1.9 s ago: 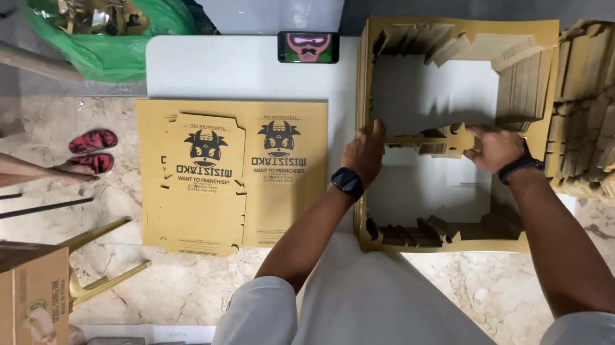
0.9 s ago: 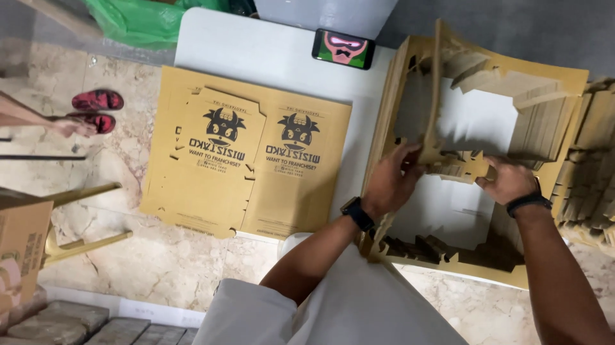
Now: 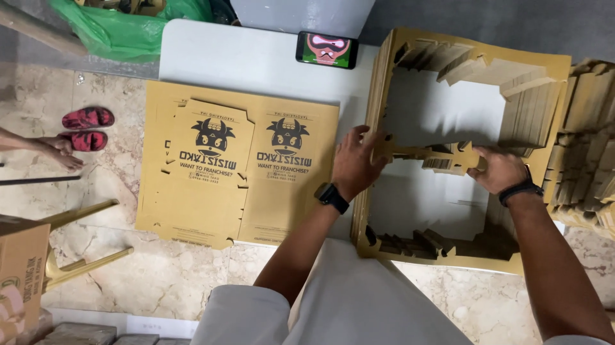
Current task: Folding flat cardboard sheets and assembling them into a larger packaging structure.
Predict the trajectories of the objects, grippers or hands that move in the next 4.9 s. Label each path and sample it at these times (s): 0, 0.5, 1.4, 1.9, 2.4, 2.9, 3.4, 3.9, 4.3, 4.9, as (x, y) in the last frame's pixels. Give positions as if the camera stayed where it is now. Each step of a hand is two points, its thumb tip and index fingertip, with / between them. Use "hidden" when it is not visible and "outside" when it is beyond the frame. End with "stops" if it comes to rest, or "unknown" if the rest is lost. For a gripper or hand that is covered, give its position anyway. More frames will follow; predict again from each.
left hand: (384, 156)/(383, 132) (387, 147)/(388, 142) (385, 154)/(389, 144) (405, 157)/(410, 153) (406, 151)/(408, 150) (406, 152)/(411, 146) (403, 147)/(409, 149) (402, 147)/(411, 150) (401, 150)/(406, 152) (408, 148)/(415, 146)
right hand: (471, 170)/(475, 148) (470, 171)/(474, 147) (468, 170)/(472, 146) (468, 171)/(472, 150) (541, 128)/(560, 112) (541, 122)/(551, 116) (550, 117)/(558, 116) (533, 126)/(559, 130) (532, 142)/(537, 145) (523, 137)/(541, 145)

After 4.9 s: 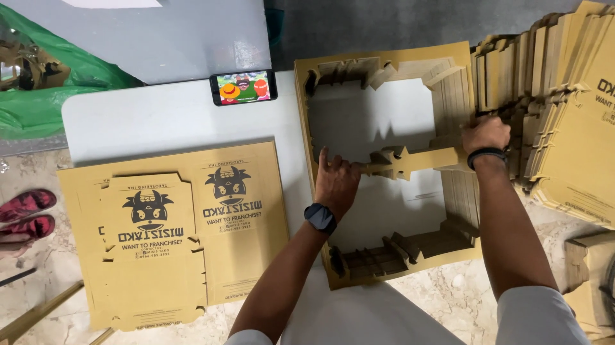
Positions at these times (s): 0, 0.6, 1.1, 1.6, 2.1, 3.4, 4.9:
left hand: (349, 174)/(356, 169) (350, 172)/(358, 168) (349, 172)/(354, 175) (348, 177)/(357, 167) (315, 61)/(326, 60) (310, 60)/(322, 56) (312, 64)/(321, 62)
right hand: (459, 124)/(477, 127) (396, 69)/(426, 45) (375, 67)/(399, 47) (374, 67)/(392, 51) (377, 66)/(394, 52) stops

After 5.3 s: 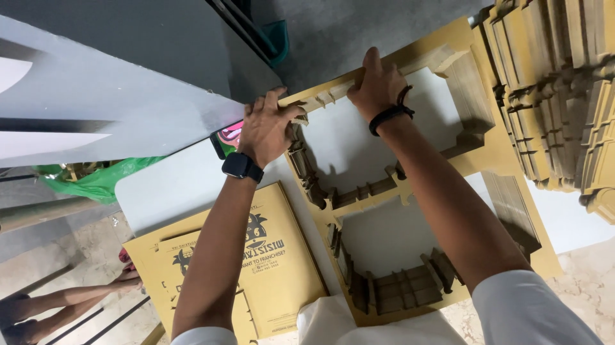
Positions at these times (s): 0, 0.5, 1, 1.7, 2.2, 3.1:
stack of die-cut cardboard frames: (406, 184) (405, 184) (405, 186) (405, 193) (408, 197) (406, 213)
left hand: (285, 132)/(304, 112) (286, 124)/(285, 99) (290, 128)/(258, 94) (304, 164)/(289, 166) (346, 216)/(344, 213) (353, 231)/(351, 208)
right hand: (361, 88)/(369, 68) (363, 84)/(368, 69) (359, 87)/(368, 68) (391, 162)/(399, 140) (506, 330)/(513, 326) outside

